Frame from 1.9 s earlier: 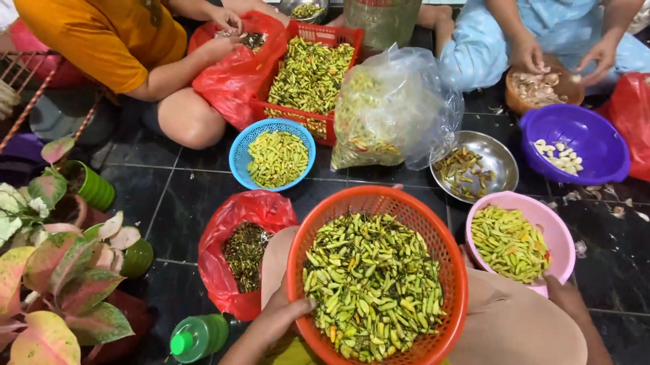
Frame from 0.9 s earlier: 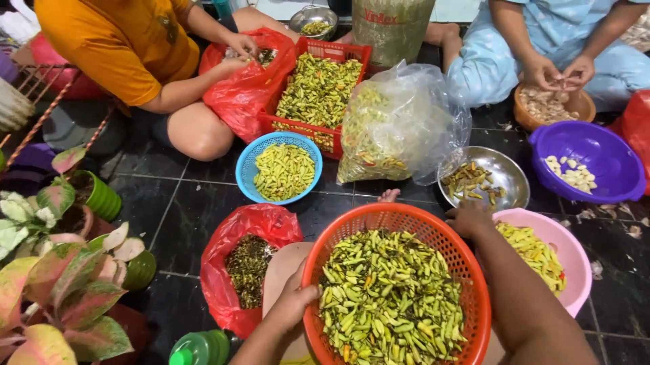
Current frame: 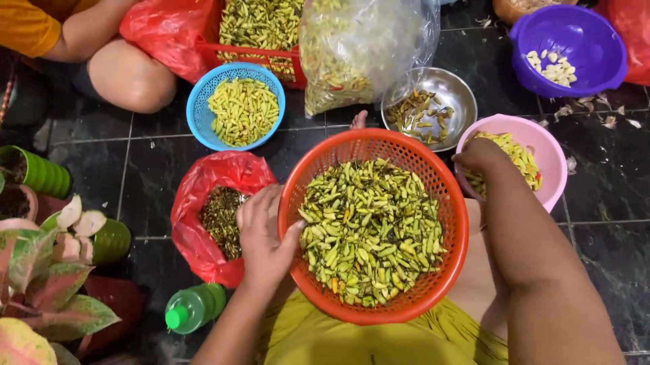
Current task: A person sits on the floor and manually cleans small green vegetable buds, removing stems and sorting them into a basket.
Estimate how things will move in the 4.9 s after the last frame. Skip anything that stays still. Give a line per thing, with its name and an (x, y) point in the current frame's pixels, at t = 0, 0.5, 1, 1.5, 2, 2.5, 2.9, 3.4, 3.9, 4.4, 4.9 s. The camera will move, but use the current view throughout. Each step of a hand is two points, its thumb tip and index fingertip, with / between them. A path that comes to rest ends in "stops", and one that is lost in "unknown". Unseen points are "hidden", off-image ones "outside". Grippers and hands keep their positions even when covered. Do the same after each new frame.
small handful of green chilies: hidden hidden hidden hidden hidden hidden (377, 274) (372, 275) (367, 276) (375, 295) (422, 281)
left hand: (301, 218)/(278, 183) (360, 233)/(378, 210) (323, 213)/(337, 200) (340, 241)/(344, 227) (362, 260)/(358, 251) (372, 269)/(372, 265) (371, 270)/(368, 268) (358, 268)/(358, 269) (355, 262)/(356, 261) (368, 280)/(361, 283) (229, 236)/(226, 239)
right hand: (455, 155)/(474, 155) (446, 156)/(448, 148) (340, 284)/(321, 264) (413, 273)/(409, 258) (422, 272)/(420, 269) (372, 286)/(376, 275) (381, 275)/(377, 272) (408, 260)/(404, 271) (387, 280)/(376, 260) (385, 297)/(381, 295) (431, 289)/(413, 283)

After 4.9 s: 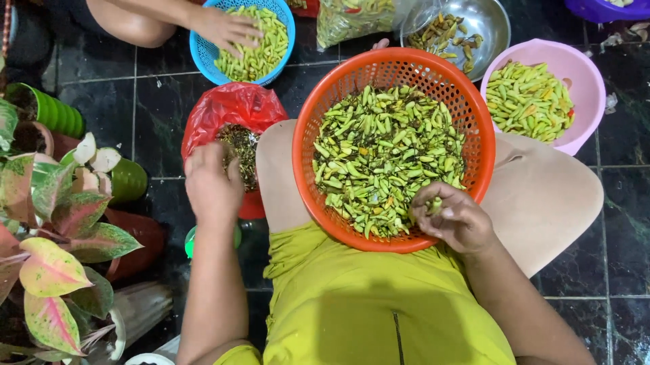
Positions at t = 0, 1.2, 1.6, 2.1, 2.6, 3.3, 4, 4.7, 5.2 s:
red plastic bag of stems: (236, 142) (236, 142) (240, 144) (199, 149) (192, 143) (220, 162) stops
small handful of green chilies: (435, 206) (387, 230) (431, 203) (434, 194) (433, 196) (434, 202) hidden hidden (400, 216)
left hand: (239, 162)/(236, 165) (375, 216)/(370, 223) (226, 134)/(231, 132) (189, 147)/(179, 148) (258, 164)/(259, 142) (232, 118)/(225, 121) (283, 187)/(256, 162) (335, 202)/(333, 181) (319, 199)/(325, 202)
right hand: (444, 213)/(425, 209) (388, 233)/(388, 232) (433, 209)/(427, 204) (438, 202)/(431, 194) (435, 204)/(429, 198) (437, 207)/(432, 201) (409, 186)/(405, 187) (361, 208)/(363, 201) (390, 224)/(385, 215)

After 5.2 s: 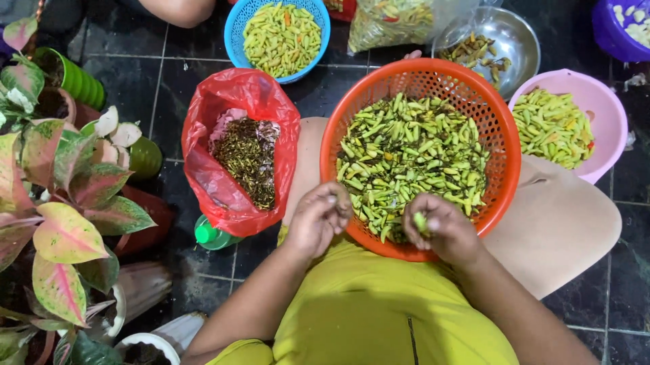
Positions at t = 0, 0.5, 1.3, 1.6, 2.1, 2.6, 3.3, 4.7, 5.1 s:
small handful of green chilies: (420, 222) (406, 225) (383, 230) (400, 238) (387, 175) (394, 184) (391, 200) (406, 241) (476, 192)
left hand: (341, 199)/(347, 202) (306, 190)/(317, 199) (375, 221)/(374, 219) (364, 222)/(365, 222) (314, 196)/(321, 206) (348, 199)/(344, 195) (373, 205)/(373, 200) (394, 228)/(386, 231) (370, 208)/(365, 213)
right hand: (410, 229)/(405, 220) (366, 174)/(364, 161) (393, 227)/(392, 227) (401, 241)/(400, 239) (371, 181)/(366, 176) (390, 191)/(391, 194) (402, 200)/(398, 206) (412, 243)/(402, 245) (451, 210)/(438, 208)

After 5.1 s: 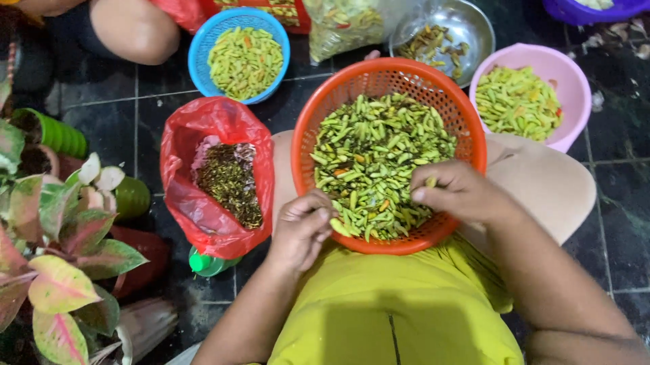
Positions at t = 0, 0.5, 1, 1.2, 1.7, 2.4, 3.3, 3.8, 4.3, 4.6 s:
small handful of green chilies: (431, 182) (376, 236) hidden hidden hidden hidden hidden hidden hidden hidden
small handful of green and orange chilies: hidden hidden hidden hidden hidden (389, 186) (385, 185) (416, 161) (368, 204) (400, 192)
left hand: (331, 212)/(329, 218) (355, 229)/(351, 231) (214, 189)/(205, 166) (231, 189)/(213, 170) (264, 184)/(258, 166) (318, 195)/(324, 187) (347, 193)/(356, 188) (365, 204)/(366, 190) (352, 199)/(353, 208) (333, 190)/(333, 198)
right hand: (410, 203)/(399, 203) (378, 235)/(376, 239) (521, 85)/(520, 73) (510, 90)/(512, 77) (353, 201)/(346, 199) (397, 191)/(386, 180) (393, 179)/(389, 170) (425, 154)/(424, 122) (366, 208)/(364, 202) (396, 206)/(390, 199)

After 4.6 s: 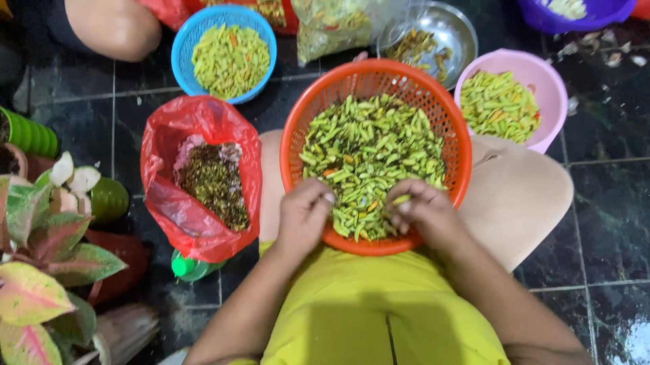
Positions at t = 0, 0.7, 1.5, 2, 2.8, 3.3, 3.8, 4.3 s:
small handful of green and orange chilies: (401, 200) (395, 208) (388, 218) (383, 211) (386, 175) (353, 182) (372, 210) (387, 192)
left hand: (336, 197)/(335, 205) (308, 193)/(323, 180) (367, 218)/(362, 207) (363, 218)/(357, 211) (331, 210)/(347, 212) (313, 205)/(319, 195) (356, 223)/(350, 226) (331, 212)/(337, 218)
right hand: (397, 213)/(391, 207) (350, 236)/(341, 226) (386, 207)/(371, 203) (375, 217)/(371, 211) (373, 175)/(367, 172) (357, 190)/(357, 185) (361, 214)/(359, 202) (390, 172)/(385, 172)

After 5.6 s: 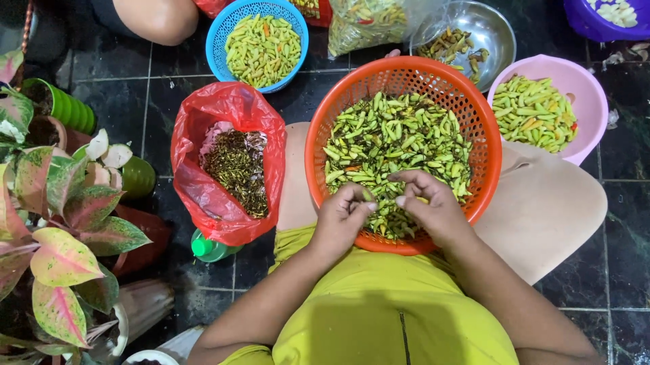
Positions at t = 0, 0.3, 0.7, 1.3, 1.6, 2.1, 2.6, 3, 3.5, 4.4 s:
small handful of green and orange chilies: (418, 201) (407, 209) (401, 212) (406, 204) (408, 199) (411, 191) hidden hidden hidden hidden
left hand: (373, 202)/(374, 198) (382, 217)/(380, 211) (385, 224)/(381, 226) (346, 197)/(354, 193) (358, 195)/(355, 190) (341, 194)/(351, 195) (249, 172)/(245, 153) (266, 174)/(260, 153) (316, 188)/(324, 170) (357, 223)/(354, 218)
right hand: (394, 205)/(388, 184) (386, 212)/(384, 203) (395, 188)/(393, 195) (383, 148)/(387, 144) (392, 181)/(387, 182) (421, 181)/(412, 185) (596, 99)/(587, 92) (465, 144)/(471, 144) (331, 188)/(328, 157) (472, 179)/(477, 161)

